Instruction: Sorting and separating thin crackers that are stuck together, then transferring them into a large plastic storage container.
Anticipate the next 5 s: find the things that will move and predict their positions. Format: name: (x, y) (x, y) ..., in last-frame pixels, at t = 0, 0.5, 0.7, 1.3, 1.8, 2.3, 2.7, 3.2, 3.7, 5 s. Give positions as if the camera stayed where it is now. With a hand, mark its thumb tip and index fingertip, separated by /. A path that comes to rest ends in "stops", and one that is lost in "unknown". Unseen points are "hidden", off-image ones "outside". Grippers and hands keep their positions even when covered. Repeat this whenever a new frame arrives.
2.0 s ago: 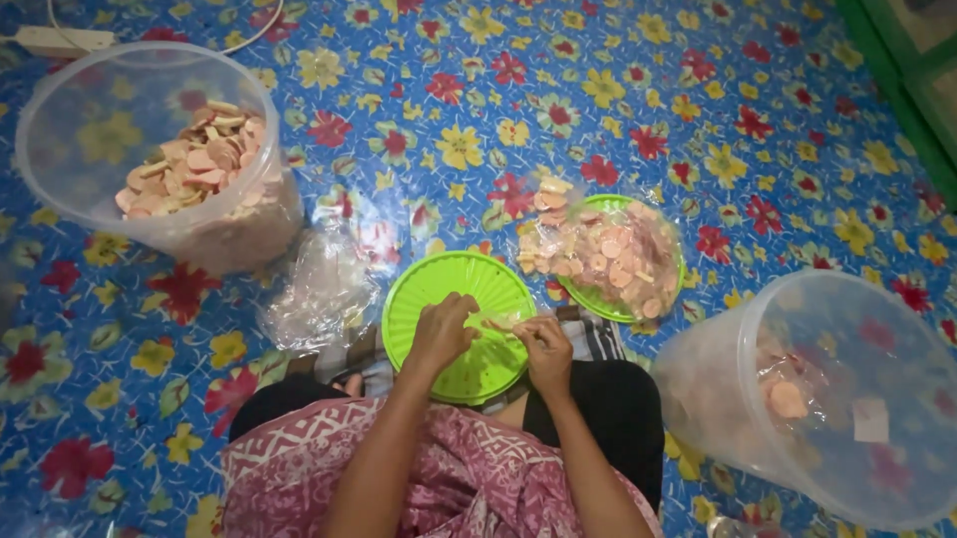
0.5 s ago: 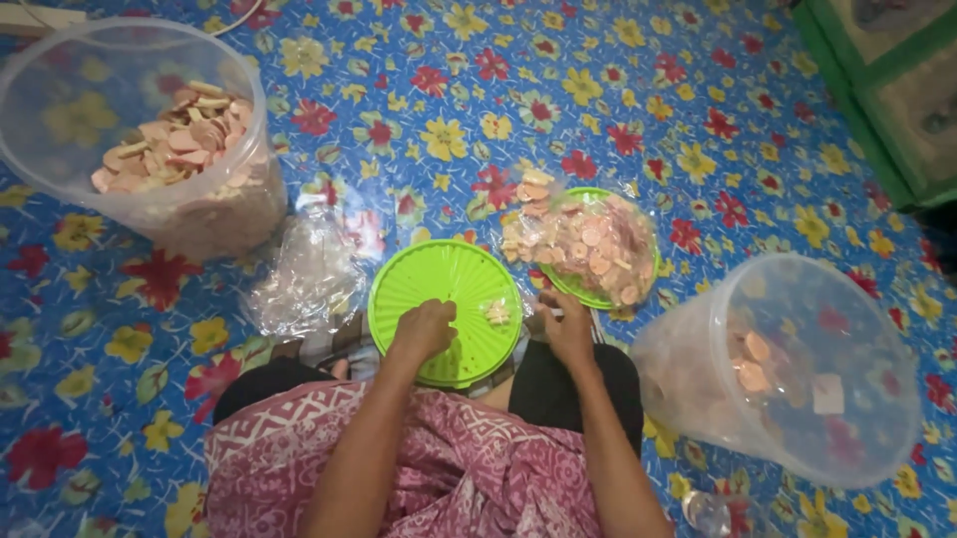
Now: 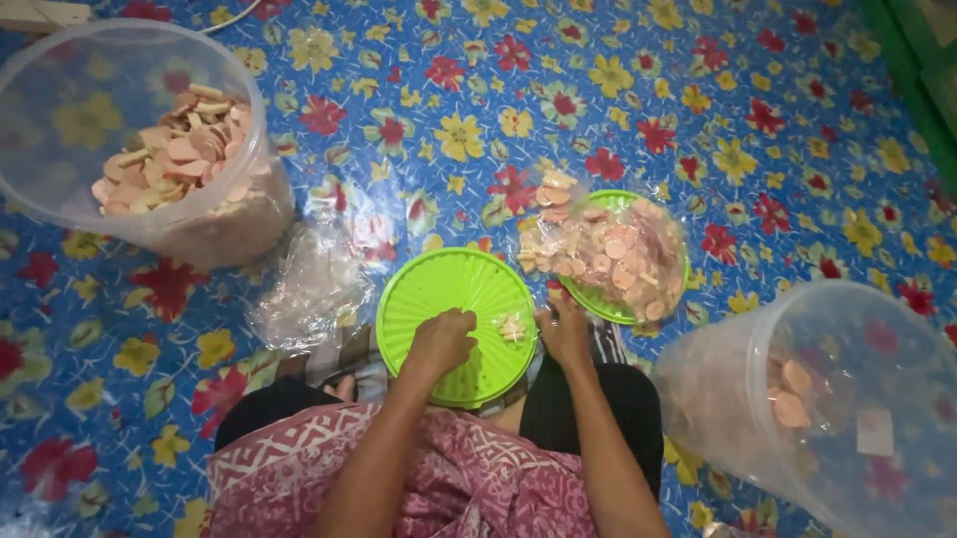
small clear packet of crackers: (511, 326) (502, 333) (497, 340) (502, 349) (500, 345) (501, 337) (500, 340) (499, 346) (521, 353) hidden
left hand: (471, 343)/(472, 330) (492, 333)/(491, 314) (491, 335)/(493, 333) (487, 340)/(487, 342) (493, 337)/(490, 340) (482, 328)/(482, 331) (481, 332)/(481, 334) (484, 335)/(480, 337) (494, 350)/(496, 322) (482, 347)/(484, 334)
right hand: (538, 313)/(547, 302) (511, 335)/(513, 329) (503, 343)/(502, 339) (514, 345)/(518, 344) (503, 345)/(504, 340) (511, 333)/(514, 334) (502, 342)/(510, 329) (508, 347)/(511, 344) (538, 351)/(539, 351) (633, 290)/(656, 246)

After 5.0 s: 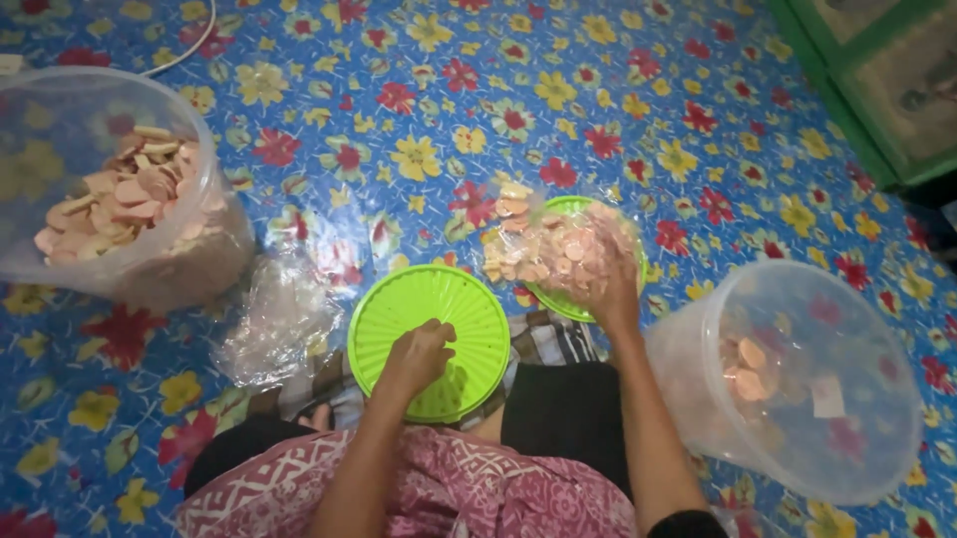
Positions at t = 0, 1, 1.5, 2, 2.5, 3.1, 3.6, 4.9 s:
small clear packet of crackers: (595, 266) (501, 325) (473, 352) (475, 356) (468, 346) (466, 341) (470, 352) (475, 325)
left hand: (451, 354)/(452, 341) (467, 342)/(462, 315) (469, 352)/(468, 352) (459, 342)/(459, 349) (457, 338)/(456, 348) (451, 330)/(450, 340) (462, 343)/(461, 351) (438, 330)/(434, 297)
right hand: (590, 282)/(606, 237) (514, 328)/(515, 326) (475, 359)/(475, 354) (478, 356)/(483, 356) (470, 350)/(473, 341) (474, 342)/(478, 342) (470, 356)/(472, 352) (491, 333)/(494, 333)

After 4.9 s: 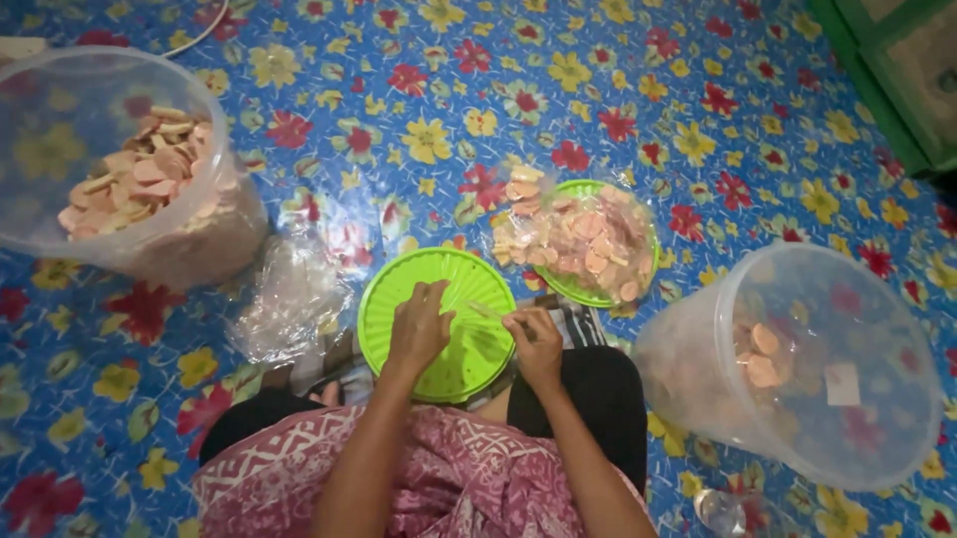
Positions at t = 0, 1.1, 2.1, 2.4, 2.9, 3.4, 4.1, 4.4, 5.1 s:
small clear packet of crackers: hidden hidden (562, 254) (554, 255) (486, 326) (492, 334) (484, 319) stops
left hand: (450, 316)/(446, 283) (448, 328)/(452, 316) (454, 331)/(457, 322) (455, 330)/(458, 320) (484, 323)/(487, 312) (487, 330)/(488, 328) (474, 312)/(473, 318) (479, 323)/(477, 330) (461, 315)/(460, 320)
right hand: (503, 321)/(505, 321) (816, 332)/(820, 317) (558, 263)/(564, 252) (561, 267)/(561, 258) (502, 329)/(501, 325) (494, 336)/(492, 333) (489, 328)/(493, 319) (482, 330)/(485, 326) (495, 332)/(499, 328)

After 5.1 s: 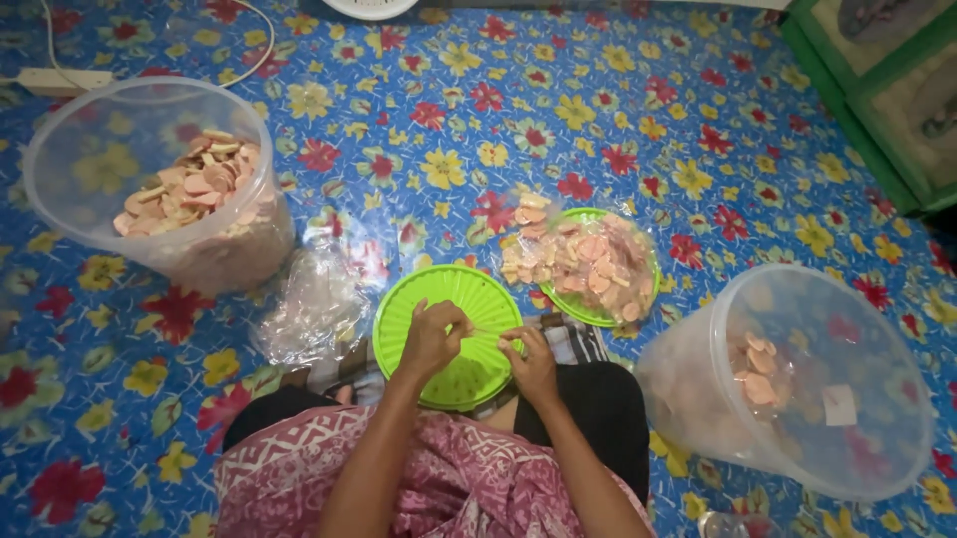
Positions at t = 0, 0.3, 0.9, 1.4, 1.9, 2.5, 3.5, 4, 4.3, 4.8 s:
small clear packet of crackers: (484, 333) (494, 350) (489, 336) (496, 331) (788, 353) hidden hidden hidden hidden hidden
small clear packet of crackers: hidden hidden hidden hidden hidden hidden (539, 265) (532, 270) (496, 325) (495, 335)
left hand: (468, 327)/(467, 331) (492, 346)/(486, 354) (480, 325)/(476, 332) (463, 303)/(466, 297) (468, 320)/(471, 308) (468, 327)/(472, 323) (466, 330)/(469, 333) (473, 312)/(472, 299) (484, 329)/(481, 299) (485, 336)/(489, 333)
right hand: (500, 345)/(503, 341) (495, 351)/(497, 347) (495, 341)/(500, 342) (509, 342)/(510, 341) (822, 349)/(835, 352) (760, 345)/(766, 337) (538, 266)/(545, 263) (531, 285)/(534, 280) (509, 326)/(510, 327) (501, 347)/(504, 331)

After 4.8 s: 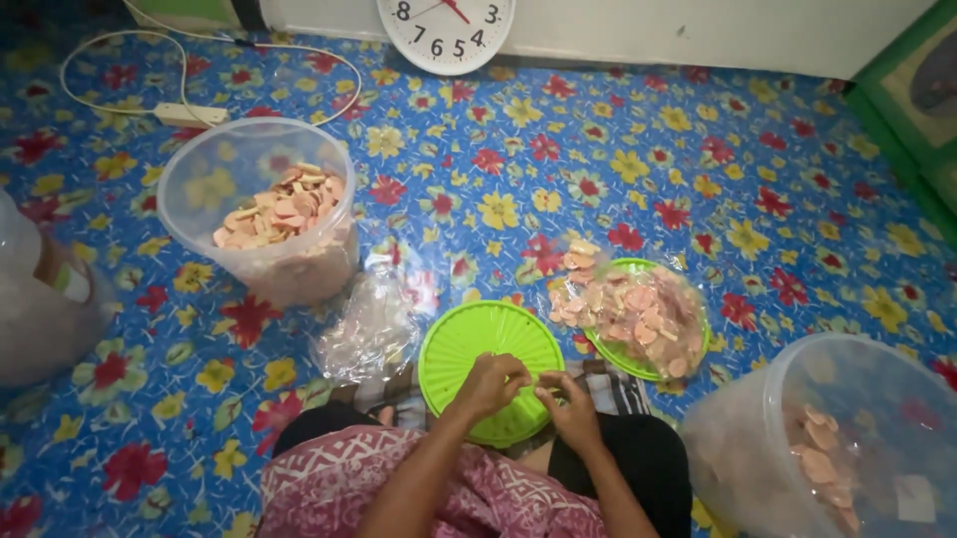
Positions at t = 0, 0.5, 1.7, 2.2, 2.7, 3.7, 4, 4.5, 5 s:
small clear packet of crackers: (532, 383) (529, 387) (528, 378) (530, 392) (528, 380) (544, 383) (749, 379) hidden hidden
left hand: (522, 383)/(527, 380) (528, 382)/(525, 385) (516, 368)/(516, 377) (525, 385)/(523, 390) (519, 368)/(518, 378) (505, 348)/(499, 336) (499, 358)/(498, 342) (498, 365)/(501, 352) (503, 360)/(504, 347)
right hand: (538, 396)/(541, 379) (535, 388)/(535, 388) (536, 386)/(538, 387) (530, 393)/(532, 389) (537, 385)/(540, 385) (580, 380)/(581, 377) (814, 417)/(822, 412) (866, 468)/(908, 456) (586, 356)/(597, 348)

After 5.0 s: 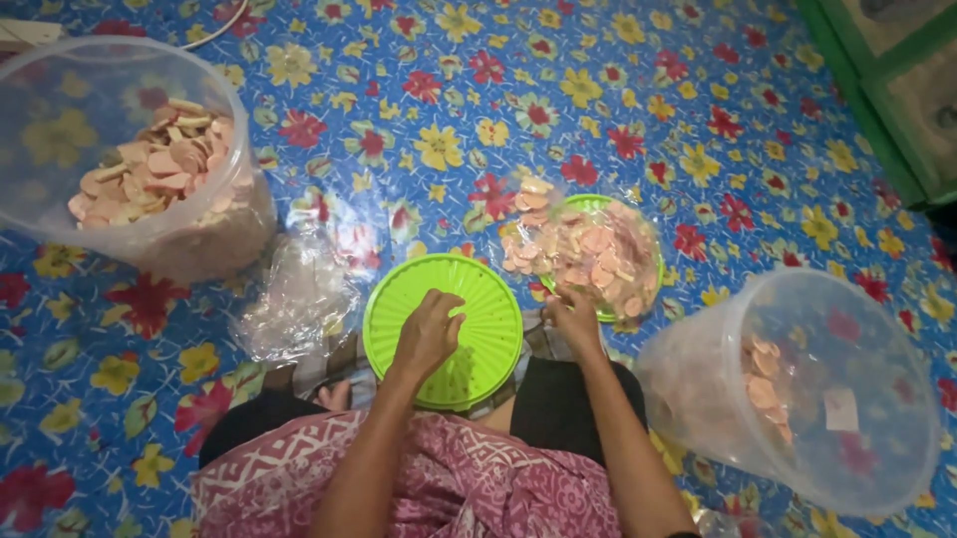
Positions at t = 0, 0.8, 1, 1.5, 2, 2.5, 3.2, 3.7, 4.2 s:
small clear packet of crackers: hidden (553, 277) (526, 303) (494, 336) (490, 340) (488, 332) (493, 335) (492, 342) (648, 325)
clear packet of pink crackers: (522, 251) (529, 261) (498, 295) (479, 314) (487, 310) stops
left hand: (461, 319)/(461, 304) (463, 319)/(464, 310) (463, 312)/(464, 299) (485, 320)/(479, 298) (493, 342)/(490, 338) (482, 326)/(477, 324) (486, 342)/(484, 339) (484, 332)/(473, 331) (432, 296)/(434, 288)
right hand: (547, 300)/(557, 290) (548, 281)/(548, 278) (553, 299)/(554, 300) (528, 322)/(528, 322) (496, 344)/(495, 340) (496, 338)/(498, 340) (492, 346)/(493, 343) (499, 347)/(500, 347) (696, 341)/(687, 363)

